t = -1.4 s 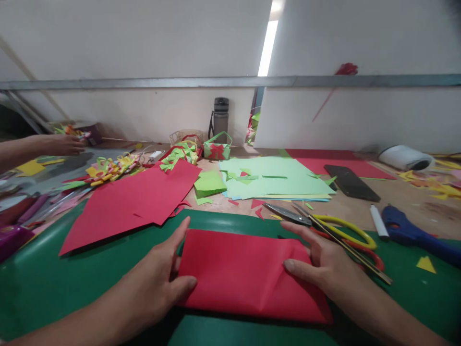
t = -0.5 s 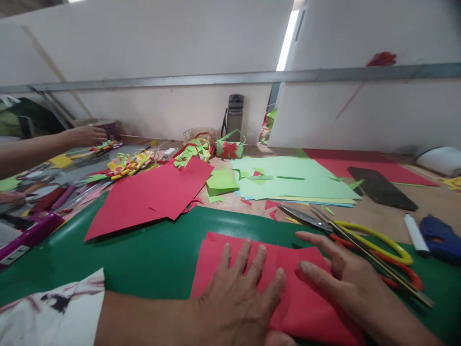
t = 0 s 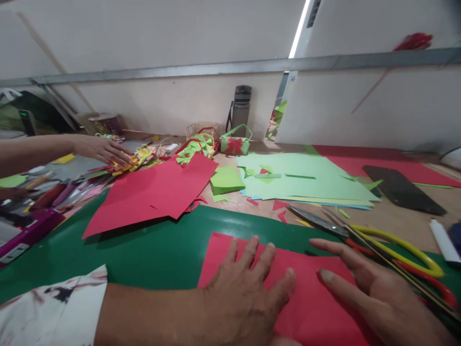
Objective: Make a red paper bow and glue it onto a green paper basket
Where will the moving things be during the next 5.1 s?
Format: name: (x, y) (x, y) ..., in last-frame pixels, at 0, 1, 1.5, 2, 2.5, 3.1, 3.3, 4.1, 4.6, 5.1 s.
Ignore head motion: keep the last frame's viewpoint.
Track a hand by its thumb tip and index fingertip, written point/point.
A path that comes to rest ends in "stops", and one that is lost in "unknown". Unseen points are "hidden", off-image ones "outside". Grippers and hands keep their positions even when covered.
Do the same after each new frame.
folded red paper sheet: (285, 293) (279, 296) (274, 292) (272, 290) (272, 291) (271, 291) (271, 290) (274, 292) stops
left hand: outside/(295, 272) outside/(303, 283) outside/(299, 287) outside/(294, 281) outside/(294, 283) outside/(295, 283) stops
right hand: (314, 263)/(304, 243) (330, 280)/(315, 250) (350, 308)/(345, 327) (342, 305)/(340, 321) (341, 303)/(343, 319) (347, 307)/(348, 329) (347, 307)/(345, 328) (355, 312)/(351, 331) (348, 306)/(353, 333) (345, 305)/(343, 320)

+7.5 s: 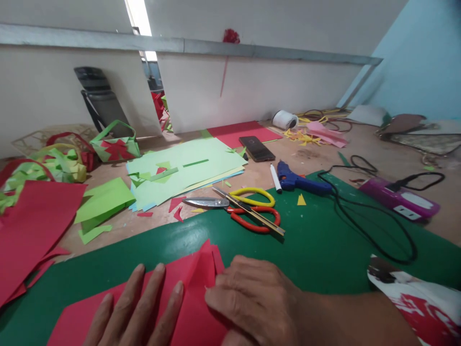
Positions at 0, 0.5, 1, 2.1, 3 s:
folded red paper sheet: (160, 309) (156, 311) (154, 318) stops
right hand: outside/(208, 305) (225, 289)/(223, 300) (228, 281)/(223, 297) (218, 262)/(215, 274) (217, 261)/(212, 274)

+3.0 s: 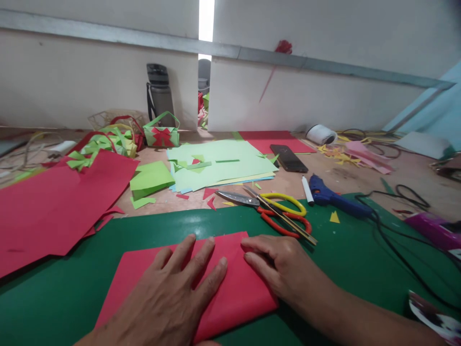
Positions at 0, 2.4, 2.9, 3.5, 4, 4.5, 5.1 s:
folded red paper sheet: (191, 285) (189, 282) (184, 283) (187, 285) (187, 293) stops
left hand: outside/(223, 265) (207, 336)/(223, 263) (171, 321)/(186, 245) outside/(187, 263) outside/(229, 314) outside/(232, 329) outside/(231, 337)

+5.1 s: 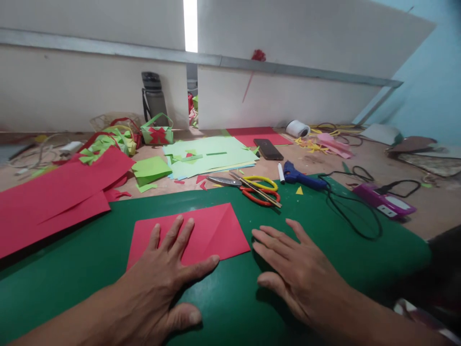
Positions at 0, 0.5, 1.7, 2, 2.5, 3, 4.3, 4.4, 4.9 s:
folded red paper sheet: (190, 236) (188, 237) (194, 218) (192, 218) (190, 217) (194, 218) (198, 210) stops
left hand: (204, 324)/(219, 258) (191, 329)/(205, 258) (187, 307)/(199, 241) (187, 309)/(196, 240) (185, 309)/(195, 241) (181, 312)/(195, 242) unknown
right hand: (255, 272)/(247, 249) (232, 286)/(226, 261) (229, 227)/(228, 230) (199, 239)/(214, 242) (220, 236)/(232, 235) (247, 226)/(260, 228) (218, 242)/(212, 243) (215, 243)/(210, 246) (215, 243)/(207, 247)

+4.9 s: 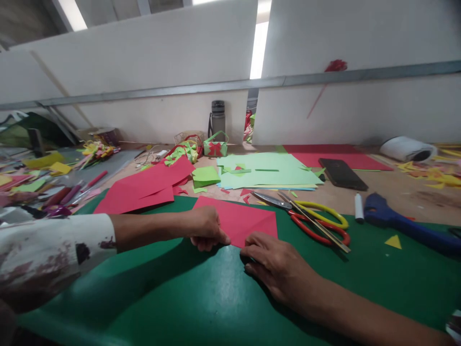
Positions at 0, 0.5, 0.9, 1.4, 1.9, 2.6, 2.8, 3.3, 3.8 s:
left hand: (231, 244)/(215, 244) (214, 240)/(198, 239) (202, 237)/(185, 235) (188, 231)/(171, 232) (215, 236)/(214, 234) (223, 249)/(230, 240) stops
right hand: (248, 260)/(239, 261) (250, 262)/(241, 263) (250, 262)/(241, 263) (250, 263)/(241, 263) (260, 242)/(270, 256) (283, 218)/(278, 211) (278, 219)/(274, 207) (277, 214)/(274, 202) (278, 216)/(268, 208)

